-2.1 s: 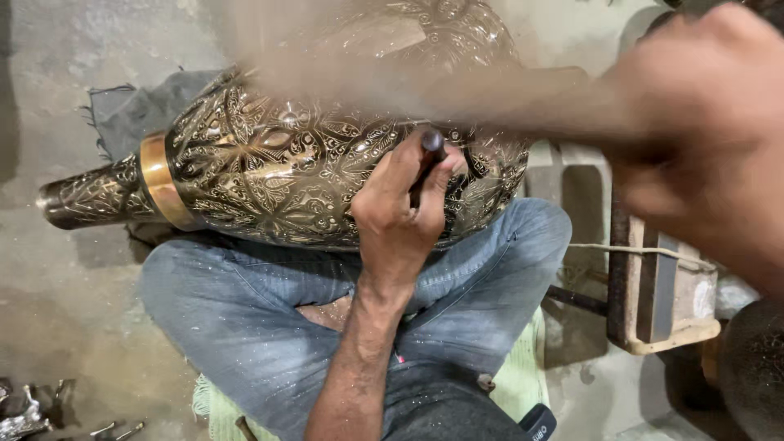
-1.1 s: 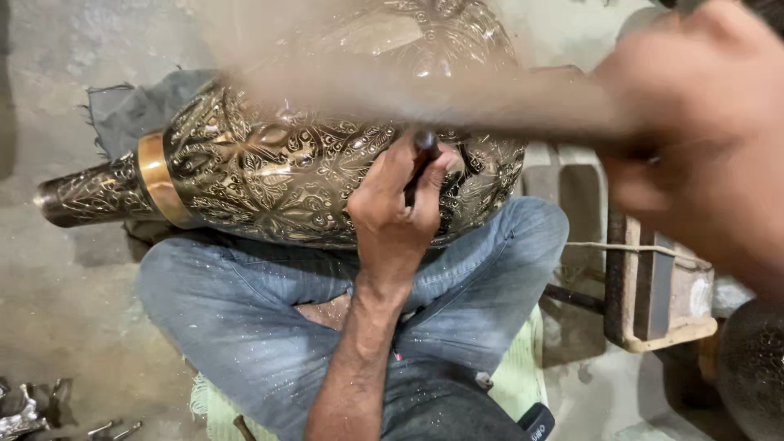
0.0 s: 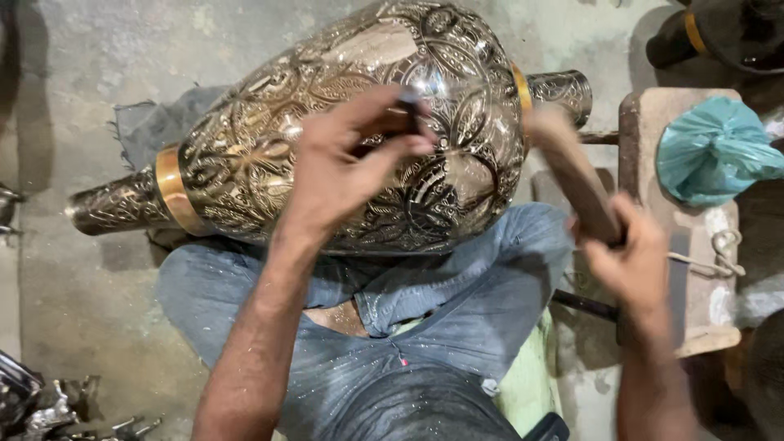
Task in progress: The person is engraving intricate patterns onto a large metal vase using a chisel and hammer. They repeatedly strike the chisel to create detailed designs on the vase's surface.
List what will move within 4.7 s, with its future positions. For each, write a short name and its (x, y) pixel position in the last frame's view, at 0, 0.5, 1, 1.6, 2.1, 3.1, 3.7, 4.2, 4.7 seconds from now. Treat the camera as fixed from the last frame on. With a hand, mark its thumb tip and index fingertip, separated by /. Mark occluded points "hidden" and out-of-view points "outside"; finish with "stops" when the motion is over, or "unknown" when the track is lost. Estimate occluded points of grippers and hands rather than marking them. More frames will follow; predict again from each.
wooden mallet stick: (576, 178) (614, 221) (675, 182) (592, 192) (578, 159) (541, 162) (518, 161) (510, 166) (586, 156)
dark metal chisel with red tip: (398, 116) (483, 148) (483, 153) (490, 171) (479, 166) (469, 169) (452, 180) (458, 184) (442, 181)
left hand: (414, 130)/(419, 97) (464, 155)/(500, 132) (467, 166)/(497, 138) (462, 155)/(504, 152) (459, 176)/(487, 153) (451, 183)/(476, 154) (452, 188)/(466, 165) (440, 186)/(467, 167) (432, 196)/(439, 168)
right hand: (582, 237)/(581, 219) (544, 279)/(556, 268) (622, 241)/(642, 234) (586, 222)/(613, 218) (607, 233)/(626, 228) (589, 229)/(604, 204) (573, 215)/(589, 201) (600, 228)/(600, 202) (600, 212)/(613, 197)

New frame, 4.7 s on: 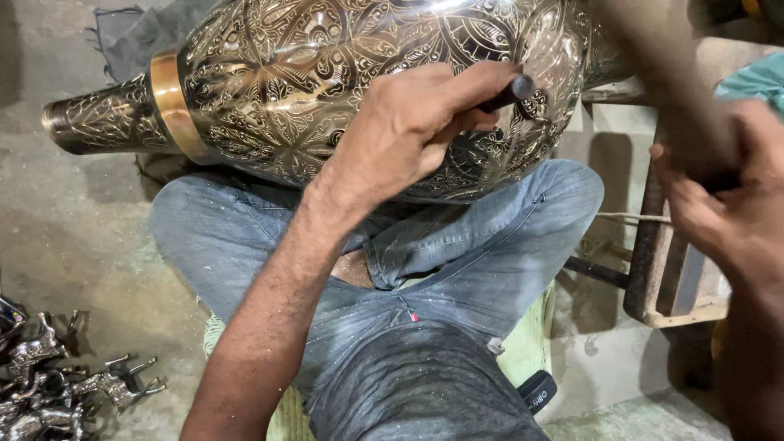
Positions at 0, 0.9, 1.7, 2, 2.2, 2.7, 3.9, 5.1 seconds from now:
large engraved metal vase: (374, 69) (374, 69) (374, 69) (374, 69) (374, 69) (384, 83) (400, 68) (415, 68)
wooden mallet stick: (671, 80) (608, 91) (568, 152) (469, 293) (459, 305) (416, 283) (416, 283) (449, 305)
dark metal chisel with red tip: (505, 96) (511, 116) (154, 111) (107, 212) (75, 204) (138, 144) (121, 68) (313, 108)
left hand: (486, 117)/(506, 76) (458, 123)/(510, 93) (203, 103)/(152, 86) (108, 179)/(66, 186) (62, 167)/(17, 178) outside/(28, 23) outside/(39, 27) (318, 124)/(312, 83)
right hand: (659, 155)/(679, 138) (642, 162)/(659, 157) (627, 235)/(602, 192) (528, 312)/(504, 287) (524, 319)/(513, 298) (695, 3)/(665, 4) outside (489, 335)/(485, 303)

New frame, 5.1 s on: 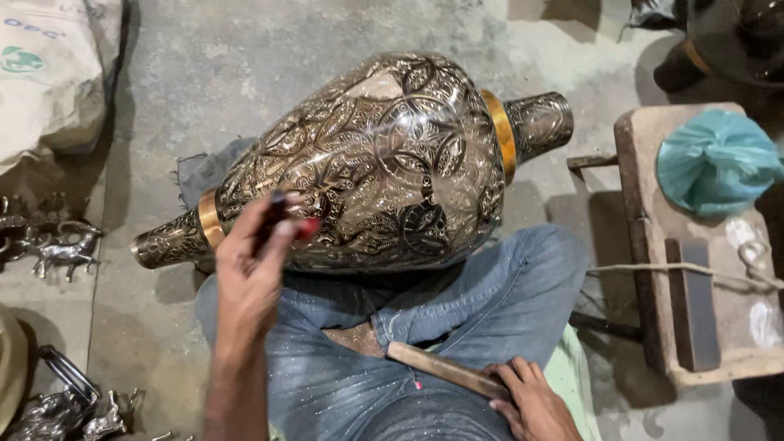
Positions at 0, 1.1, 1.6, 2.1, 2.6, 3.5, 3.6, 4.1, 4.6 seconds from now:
wooden mallet stick: (453, 372) (632, 214) (591, 185) (537, 194) (576, 183) (626, 192) (535, 192) (543, 193) (532, 179)
dark metal chisel with red tip: (287, 213) (459, 183) (458, 182) (450, 186) (460, 182) (457, 177) (447, 185) (396, 167) (413, 194)
left hand: (289, 224)/(287, 197) (435, 202)/(466, 166) (446, 198)/(463, 168) (436, 197)/(454, 181) (443, 198)/(464, 169) (432, 192)/(464, 161) (433, 191)/(457, 169) (407, 171)/(405, 151) (422, 193)/(424, 174)
right hand: (494, 402)/(488, 369) (649, 296)/(652, 283) (618, 269)/(616, 246) (602, 259)/(603, 238) (583, 237)/(590, 222) (603, 245)/(607, 222) (601, 242)/(614, 229) (581, 253)/(587, 218) (609, 223)/(610, 201)

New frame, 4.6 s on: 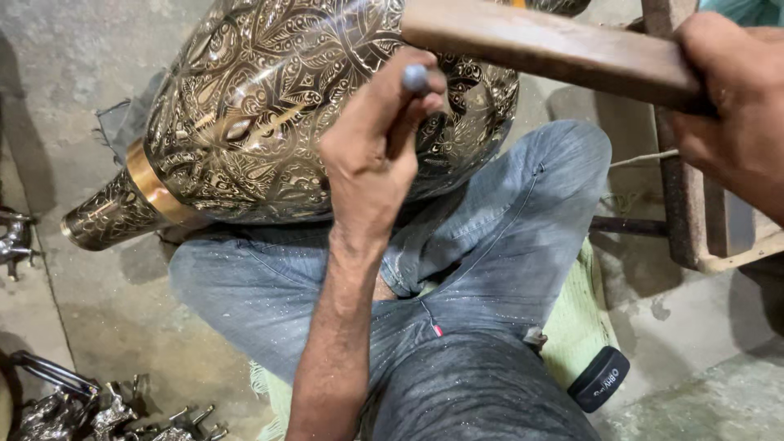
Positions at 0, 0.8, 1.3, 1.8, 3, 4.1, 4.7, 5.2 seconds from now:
wooden mallet stick: (564, 49) (494, 54) (466, 53) (496, 84) (602, 34) (502, 75) (694, 16) (700, 13)
dark metal chisel with red tip: (409, 93) (405, 126) (405, 124) (408, 138) (418, 111) (412, 136) (416, 112) (415, 111)
left hand: (420, 92)/(423, 58) (438, 110)/(422, 96) (428, 109)/(421, 100) (427, 115)/(426, 112) (444, 119)/(422, 86) (427, 113)/(433, 101) (437, 121)/(419, 94) (434, 119)/(420, 96)
right hand: (668, 93)/(673, 61) (642, 106)/(632, 57) (638, 112)/(624, 64) (626, 113)/(616, 61) (626, 101)/(620, 51) (645, 86)/(626, 60) (658, 80)/(631, 42) (639, 74)/(617, 41)

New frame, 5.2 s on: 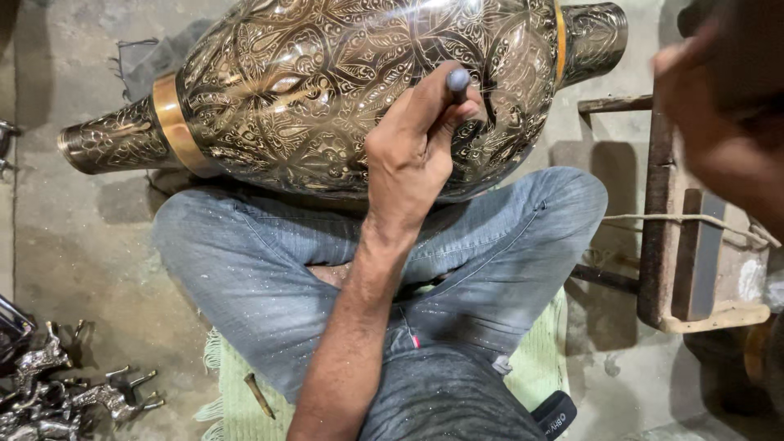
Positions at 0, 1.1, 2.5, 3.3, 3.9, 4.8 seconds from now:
wooden mallet stick: (741, 55) (609, 1) (563, 21) (551, 48) (529, 62) (500, 74)
dark metal chisel with red tip: (452, 93) (410, 94) (455, 108) (455, 110) (446, 123) (444, 122)
left hand: (467, 107)/(462, 77) (434, 106)/(403, 67) (467, 119)/(456, 90) (473, 119)/(460, 87) (471, 115)/(462, 101) (459, 100)/(466, 86)
right hand: (671, 104)/(660, 67) (666, 75)/(694, 36) (680, 40)/(688, 10) (670, 59)/(670, 19) (685, 33)/(690, 27) (654, 41)/(652, 36)

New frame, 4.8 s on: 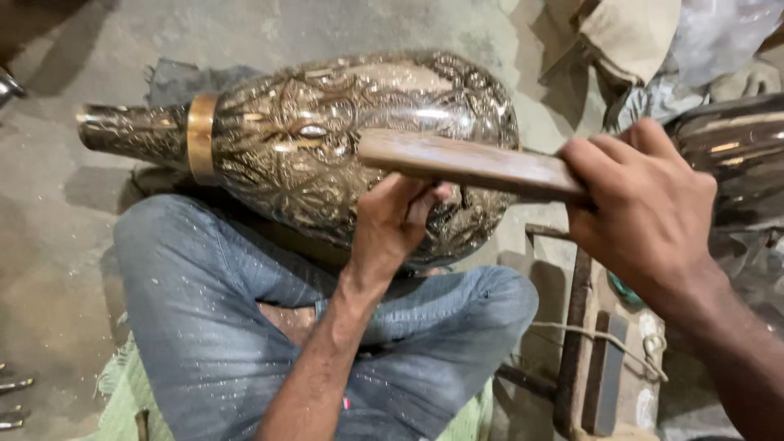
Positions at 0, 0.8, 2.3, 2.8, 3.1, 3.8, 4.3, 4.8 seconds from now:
wooden mallet stick: (480, 165) (525, 119) (477, 111) (463, 144) (494, 158) (470, 149) (411, 156) (450, 183)
dark metal chisel with red tip: (431, 187) (433, 176) (416, 184) (409, 193) (386, 190) (403, 192) (396, 203) (387, 213)
left hand: (446, 174)/(455, 165) (449, 180)/(450, 143) (431, 187)/(430, 159) (433, 195)/(423, 181) (409, 189)/(395, 167) (417, 199)/(411, 179) (411, 207)/(404, 193) (408, 195)/(407, 194)
right hand: (588, 173)/(587, 168) (571, 183)/(570, 164) (566, 181)/(570, 166) (553, 183)/(560, 175) (556, 217)/(581, 205) (556, 197)/(575, 187) (539, 197)/(545, 181) (555, 209)/(554, 190)

